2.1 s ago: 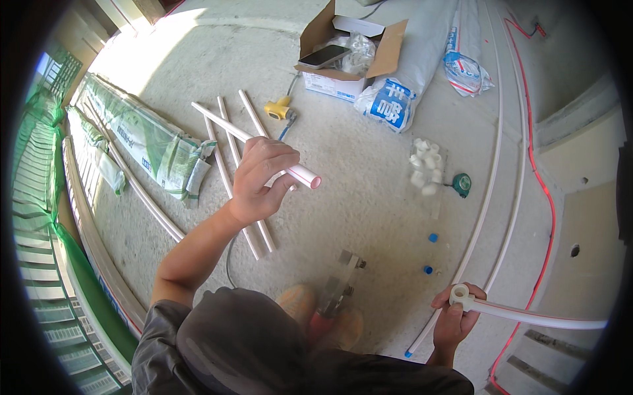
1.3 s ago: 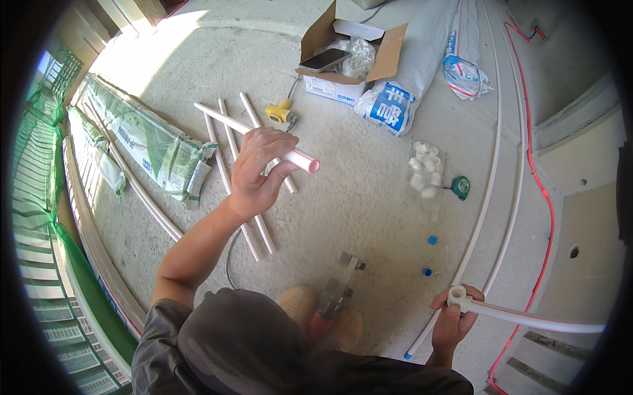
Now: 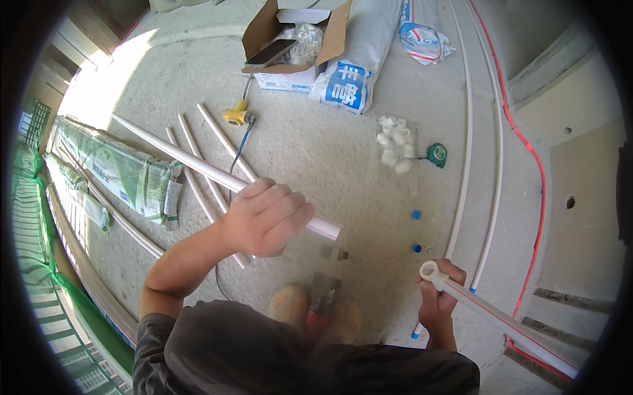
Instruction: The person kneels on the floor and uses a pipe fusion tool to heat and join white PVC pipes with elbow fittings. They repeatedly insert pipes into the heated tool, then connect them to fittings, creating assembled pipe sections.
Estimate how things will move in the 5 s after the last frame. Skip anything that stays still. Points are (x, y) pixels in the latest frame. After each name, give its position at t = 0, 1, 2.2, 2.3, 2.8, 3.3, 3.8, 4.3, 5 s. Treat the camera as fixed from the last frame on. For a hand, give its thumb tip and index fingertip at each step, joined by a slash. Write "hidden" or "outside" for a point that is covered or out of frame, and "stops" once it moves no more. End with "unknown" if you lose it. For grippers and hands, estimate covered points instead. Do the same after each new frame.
white pipe with red stripe: (210, 172) (225, 204) (179, 197) (177, 197) (169, 191) (178, 185) (194, 186) stops
white pipe with elbow fitting: (502, 322) (435, 343) (449, 319) (450, 318) (462, 311) (452, 314) (471, 337) (456, 328) (453, 319)
left hand: (295, 222)/(307, 206) (323, 263)/(333, 256) (269, 227)/(254, 221) (260, 222)/(241, 218) (241, 214)/(215, 213) (245, 213)/(226, 209) (248, 220)/(236, 214) (250, 217)/(240, 212) (251, 215)/(243, 207)
right hand: (419, 283)/(437, 265) (376, 288)/(382, 272) (389, 283)/(402, 258) (390, 283)/(404, 258) (392, 281)/(403, 258) (391, 283)/(404, 259) (384, 286)/(396, 259) (388, 285)/(399, 258) (390, 283)/(401, 259)

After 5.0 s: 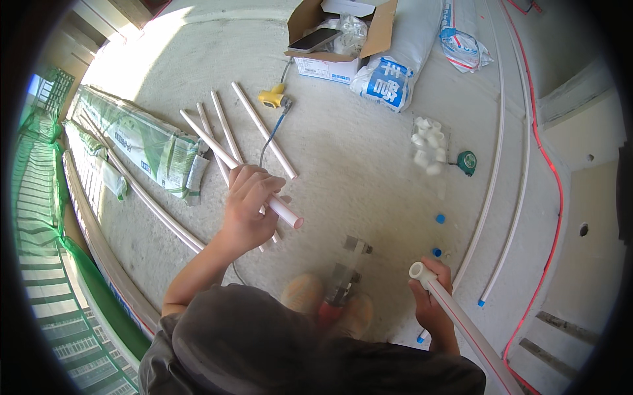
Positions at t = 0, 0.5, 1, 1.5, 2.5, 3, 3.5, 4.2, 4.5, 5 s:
white pipe with red stripe: (230, 162) (222, 157) (223, 156) (209, 170) (242, 165) (265, 177) (285, 190) (287, 199) (283, 200) (281, 201)
white pipe with elbow fitting: (465, 326) (467, 321) (468, 321) (469, 320) (468, 326) (467, 345) (457, 354) (451, 356) stops
left hand: (283, 198)/(278, 189) (268, 191)/(264, 181) (265, 188)/(258, 187) (276, 193)/(252, 191) (298, 219)/(302, 204) (319, 230)/(318, 217) (338, 246)/(338, 240) (338, 257)/(341, 255) stops
right hand: (410, 283)/(424, 261) (413, 282)/(425, 262) (413, 282)/(425, 261) (413, 282)/(424, 261) (409, 283)/(421, 263) (399, 281)/(410, 260) (394, 283)/(409, 259) (389, 286)/(402, 261) stops

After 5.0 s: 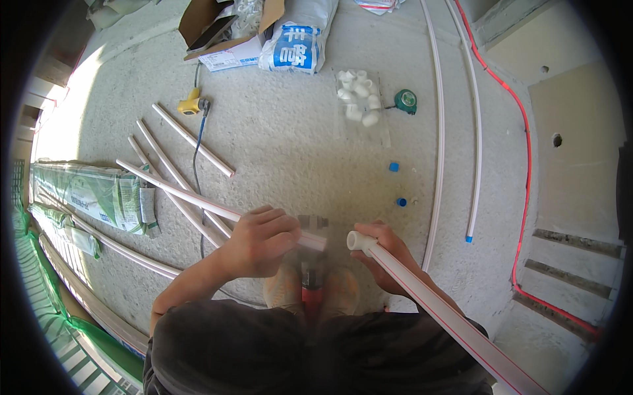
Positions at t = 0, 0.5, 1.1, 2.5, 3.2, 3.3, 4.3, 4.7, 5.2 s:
white pipe with red stripe: (212, 206) (210, 209) (210, 210) (206, 211) (200, 215) (200, 215) (195, 226) stops
right hand: (355, 256)/(358, 227) (352, 258)/(355, 229) (353, 258)/(356, 229) (354, 255)/(355, 232) (351, 257)/(353, 229) (351, 257)/(354, 228) (349, 255)/(351, 231) (349, 257)/(351, 232) (346, 258)/(347, 236)

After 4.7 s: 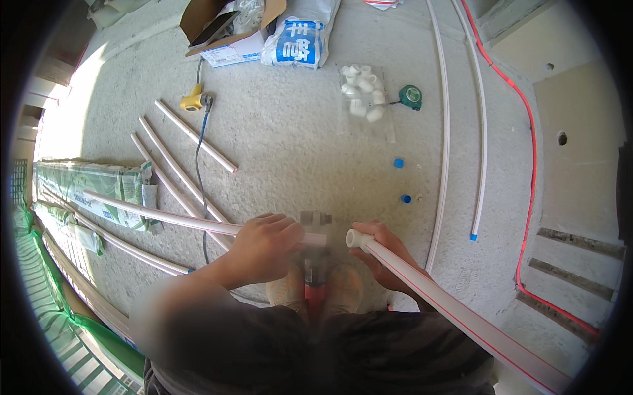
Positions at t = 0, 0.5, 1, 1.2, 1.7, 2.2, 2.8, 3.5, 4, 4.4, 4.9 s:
white pipe with red stripe: (196, 223) (194, 223) (194, 223) (194, 223) (195, 225) (129, 187) (138, 178) (94, 123) (100, 110) (120, 193) (108, 195)
white pipe with elbow fitting: (459, 312) (459, 312) (463, 307) (466, 303) (487, 185) (483, 198) (495, 217) (497, 205) (495, 205) (505, 202) (509, 205)
left hand: (298, 246)/(293, 242) (298, 248)/(293, 243) (299, 250)/(293, 244) (299, 250)/(293, 244) (298, 249)/(298, 246) (204, 190)/(184, 203) (203, 197)/(178, 196) (122, 109)/(100, 95) (125, 96)/(102, 87) (174, 214)/(145, 224) (151, 206)/(115, 220)
right hand: (352, 254)/(355, 228) (350, 255)/(351, 233) (349, 258)/(349, 232) (348, 258)/(349, 234) (353, 260)/(352, 239) (363, 252)/(363, 232) (362, 255)/(361, 233) (371, 252)/(369, 230) stops

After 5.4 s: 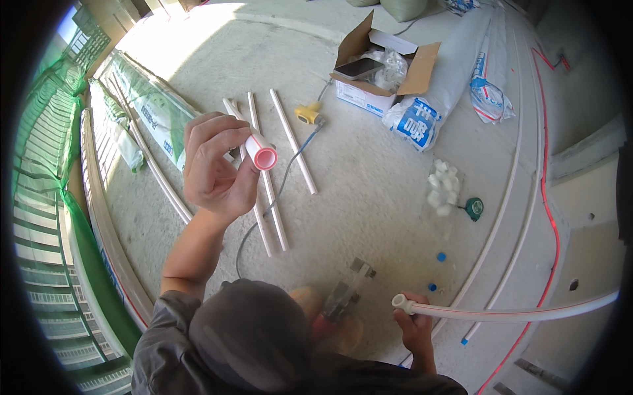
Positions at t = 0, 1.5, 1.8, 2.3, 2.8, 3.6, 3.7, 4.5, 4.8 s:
white pipe with red stripe: (241, 126) (314, 202) (255, 216) (271, 207) (274, 207) (274, 215) (275, 215) (272, 213) (269, 217)
white pipe with elbow fitting: (509, 316) (483, 333) (473, 325) (467, 327) (476, 288) (473, 294) (473, 294) (474, 291) (477, 326)
left hand: (263, 144)/(246, 131) (348, 258)/(365, 253) (316, 262)/(317, 257) (324, 257)/(321, 249) (326, 262)/(322, 253) (331, 272)/(327, 265) (331, 272)/(327, 265) (325, 269)/(316, 261) (325, 272)/(315, 267)
right hand: (394, 313)/(401, 297) (383, 319)/(390, 305) (372, 311)/(378, 302) (370, 290)/(375, 278) (369, 292)/(372, 281) (367, 299)/(371, 288) (367, 299)/(371, 288) (365, 302)/(367, 298) (365, 308)/(369, 301)

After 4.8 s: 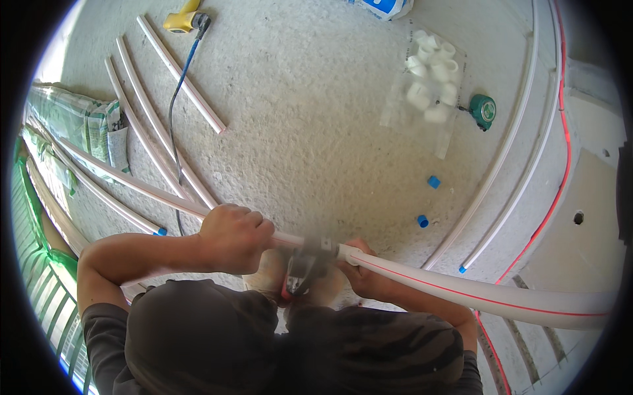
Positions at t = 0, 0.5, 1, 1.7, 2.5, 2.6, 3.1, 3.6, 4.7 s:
white pipe with red stripe: (173, 201) (174, 202) (175, 201) (166, 197) (170, 180) (171, 180) (176, 188) (178, 187) (154, 198)
white pipe with elbow fitting: (475, 294) (481, 294) (475, 307) (489, 245) (469, 103) (469, 106) (475, 234) (472, 259) (471, 257)
left hand: (269, 242)/(256, 238) (271, 245)/(256, 239) (268, 244)/(255, 237) (263, 238)/(258, 229) (277, 214)/(267, 206) (277, 217)/(266, 209) (282, 231)/(267, 223) (282, 235)/(266, 227) (245, 220)/(223, 212)
right hand: (336, 262)/(340, 250) (337, 258)/(341, 252) (334, 257)/(337, 248) (332, 248)/(336, 240) (329, 226)/(333, 214) (326, 228)/(330, 216) (333, 243)/(338, 236) (334, 250)/(339, 242) (342, 252)/(348, 235)

